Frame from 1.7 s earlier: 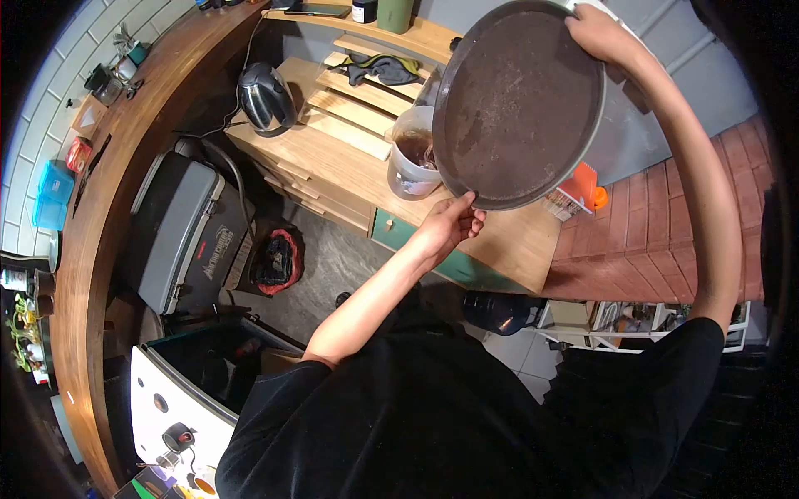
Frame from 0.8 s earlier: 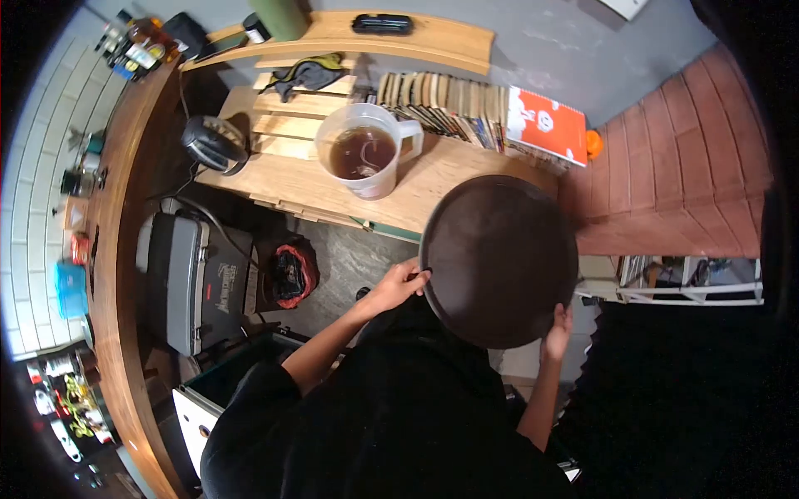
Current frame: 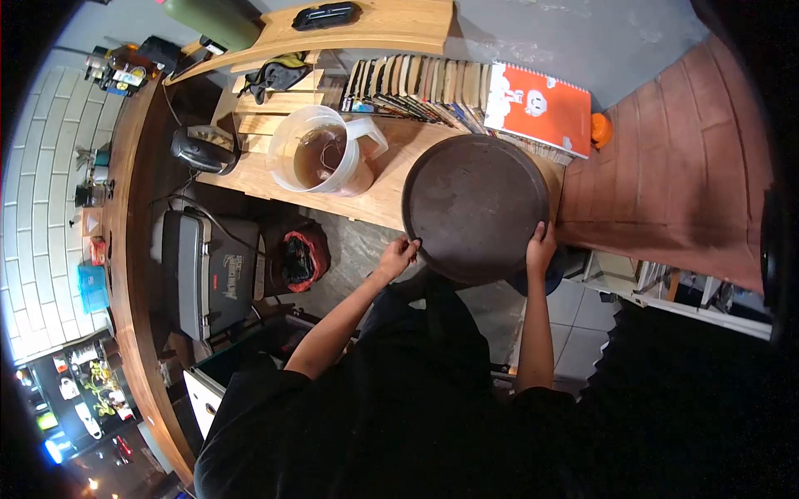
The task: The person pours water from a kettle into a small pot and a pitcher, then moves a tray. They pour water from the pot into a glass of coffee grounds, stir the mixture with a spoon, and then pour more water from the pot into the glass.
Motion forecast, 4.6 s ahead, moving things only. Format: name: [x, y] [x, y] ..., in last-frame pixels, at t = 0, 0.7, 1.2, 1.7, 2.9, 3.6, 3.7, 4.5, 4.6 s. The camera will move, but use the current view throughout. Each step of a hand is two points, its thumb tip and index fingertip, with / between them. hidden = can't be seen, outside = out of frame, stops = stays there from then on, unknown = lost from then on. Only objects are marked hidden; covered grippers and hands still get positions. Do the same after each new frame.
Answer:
black pot lid with wooden knob: [209, 409] [209, 409] [209, 409] [209, 409] [211, 414] [211, 449] [213, 448] [209, 457] [206, 462]
left hand: [419, 242]/[416, 249] [370, 241]/[370, 247] [270, 306]/[286, 292] [186, 379]/[187, 365] [260, 467]/[256, 461] [256, 476]/[253, 471] [253, 475]/[250, 470] [254, 475]/[252, 470] [254, 482]/[253, 476]
right hand: [543, 221]/[550, 217] [438, 232]/[442, 225] [263, 312]/[243, 298] [245, 298]/[245, 291] [208, 412]/[207, 418] [208, 447]/[206, 451] [211, 447]/[210, 451] [207, 457]/[206, 461] [206, 464]/[206, 466]

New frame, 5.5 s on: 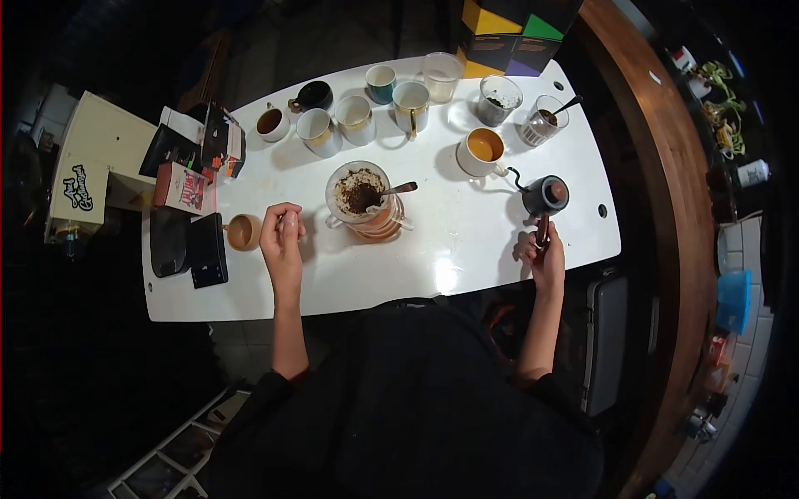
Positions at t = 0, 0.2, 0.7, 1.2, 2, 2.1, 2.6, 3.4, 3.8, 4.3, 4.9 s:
small black gooseneck pot with wooden handle: [543, 197] [544, 197] [538, 204] [499, 161] [438, 120] [432, 117] [412, 115] [419, 127] [430, 128] [438, 128] [454, 126]
black pot lid with wooden knob: [556, 192] [556, 192] [549, 198] [508, 152] [436, 108] [428, 106] [406, 104] [411, 119] [422, 120] [432, 119] [448, 118]
left hand: [291, 213]/[299, 213] [303, 205]/[311, 204] [312, 213]/[313, 205] [326, 221]/[322, 207] [329, 229]/[324, 221] stops
right hand: [555, 223]/[535, 225] [553, 217]/[538, 217] [548, 223]/[535, 237] [520, 188]/[504, 210] [455, 139]/[448, 165] [449, 136]/[443, 161] [431, 133]/[427, 164] [438, 138]/[443, 168] [449, 135]/[456, 169] [456, 135]/[462, 161] [475, 134]/[480, 169]

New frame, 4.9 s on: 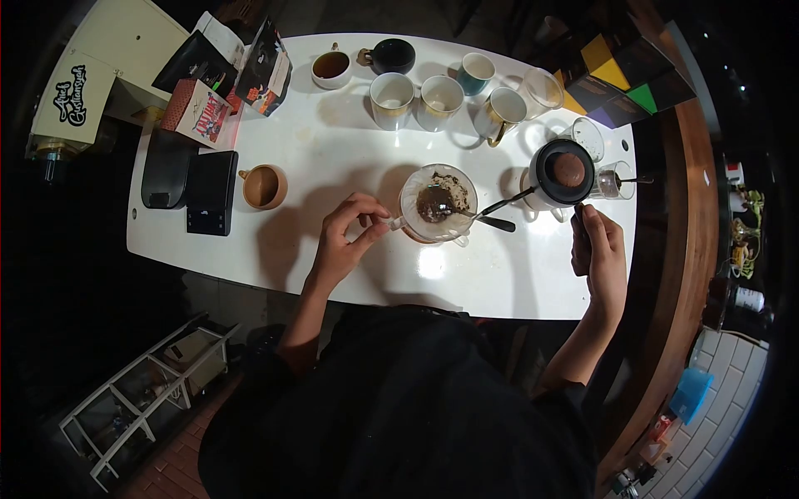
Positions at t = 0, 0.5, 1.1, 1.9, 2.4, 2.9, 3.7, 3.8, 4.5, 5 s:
small black gooseneck pot with wooden handle: [561, 173] [564, 168] [563, 160] [559, 150] [556, 138] [547, 129] [542, 123] [545, 126] [569, 156] [554, 148]
black pot lid with wooden knob: [567, 170] [569, 164] [569, 153] [565, 142] [561, 130] [552, 119] [547, 114] [550, 117] [575, 150] [561, 142]
right hand: [591, 205]/[578, 238] [589, 199]/[581, 224] [588, 191]/[578, 211] [584, 179]/[572, 197] [583, 169]/[572, 190] [578, 158]/[567, 182] [574, 150]/[563, 180] [576, 154]/[565, 184] [598, 186]/[584, 207] [585, 179]/[572, 204]

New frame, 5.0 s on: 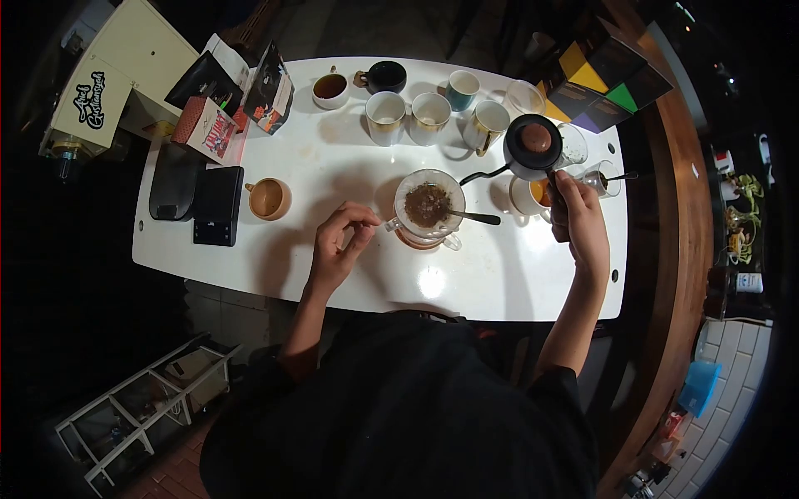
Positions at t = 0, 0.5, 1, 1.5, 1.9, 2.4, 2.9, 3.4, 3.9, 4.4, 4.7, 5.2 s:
small black gooseneck pot with wooden handle: [532, 147] [500, 137] [543, 168] [582, 259] [556, 275] [551, 261] stops
black pot lid with wooden knob: [536, 138] [503, 127] [561, 160] [601, 260] [571, 275] [562, 257] stops
metal stirring spoon: [469, 216] [469, 216] [469, 216] [469, 216] [469, 216] [469, 216] [469, 216] [469, 216] [459, 215] [456, 214] [453, 222] [451, 214]
left hand: [374, 228]/[376, 225] [372, 228]/[372, 223] [362, 227]/[360, 235] [384, 232]/[380, 212] [399, 232]/[395, 216] [399, 228]/[396, 217] [400, 230]/[397, 219] [396, 228]/[396, 220] [397, 227]/[399, 228] [399, 219]/[397, 229] stops
right hand: [562, 171]/[552, 195] [535, 160]/[530, 194] [580, 198]/[560, 220] [593, 290]/[576, 299] [562, 297]/[549, 305] [556, 281]/[543, 289] [554, 278]/[535, 287] [526, 263]/[519, 272] [479, 215]/[480, 226] [476, 215]/[475, 221] [475, 230]/[475, 233] [466, 225]/[468, 224]

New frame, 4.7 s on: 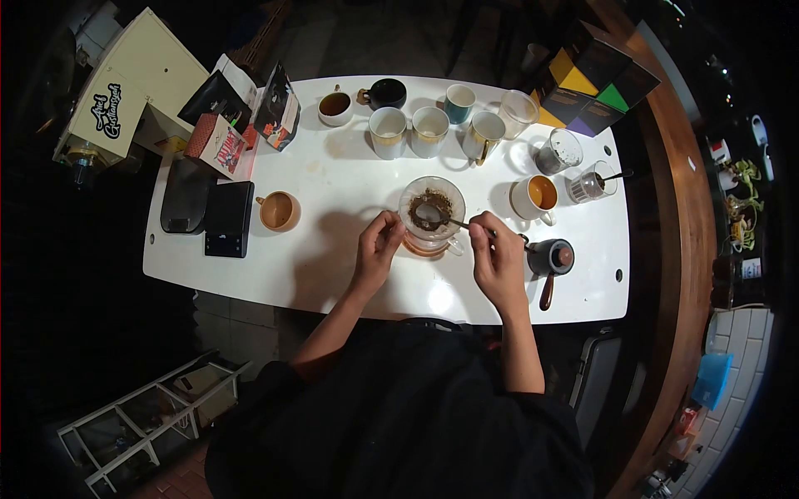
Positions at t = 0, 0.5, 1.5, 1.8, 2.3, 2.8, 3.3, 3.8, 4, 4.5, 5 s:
metal stirring spoon: [453, 222] [451, 215] [448, 208] [453, 202] [458, 204] [458, 205] [448, 222] [449, 228] stops
right hand: [473, 227]/[474, 231] [465, 224]/[467, 224] [457, 217]/[461, 219] [465, 212]/[470, 216] [473, 207]/[478, 213] [472, 209]/[479, 216] [462, 230]/[467, 227] [457, 240]/[467, 234] [458, 241]/[469, 240] [456, 243]/[466, 245] [457, 242]/[468, 246]

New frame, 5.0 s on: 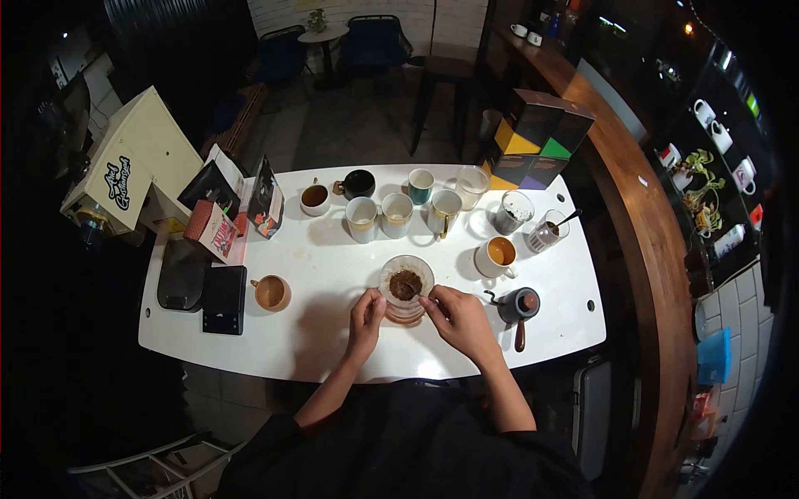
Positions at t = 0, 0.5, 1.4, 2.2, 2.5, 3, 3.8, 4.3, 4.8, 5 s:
metal stirring spoon: [416, 293] [418, 291] [417, 292] [436, 291] [433, 289] [435, 290] [421, 301] [429, 300] [429, 290] [427, 293]
right hand: [426, 302]/[436, 304] [425, 299]/[437, 301] [422, 301]/[434, 304] [442, 298]/[449, 298] [440, 297]/[447, 295] [443, 295]/[445, 291] [433, 309]/[435, 307] [441, 312]/[444, 308] [443, 300]/[446, 300] [439, 303]/[443, 300]

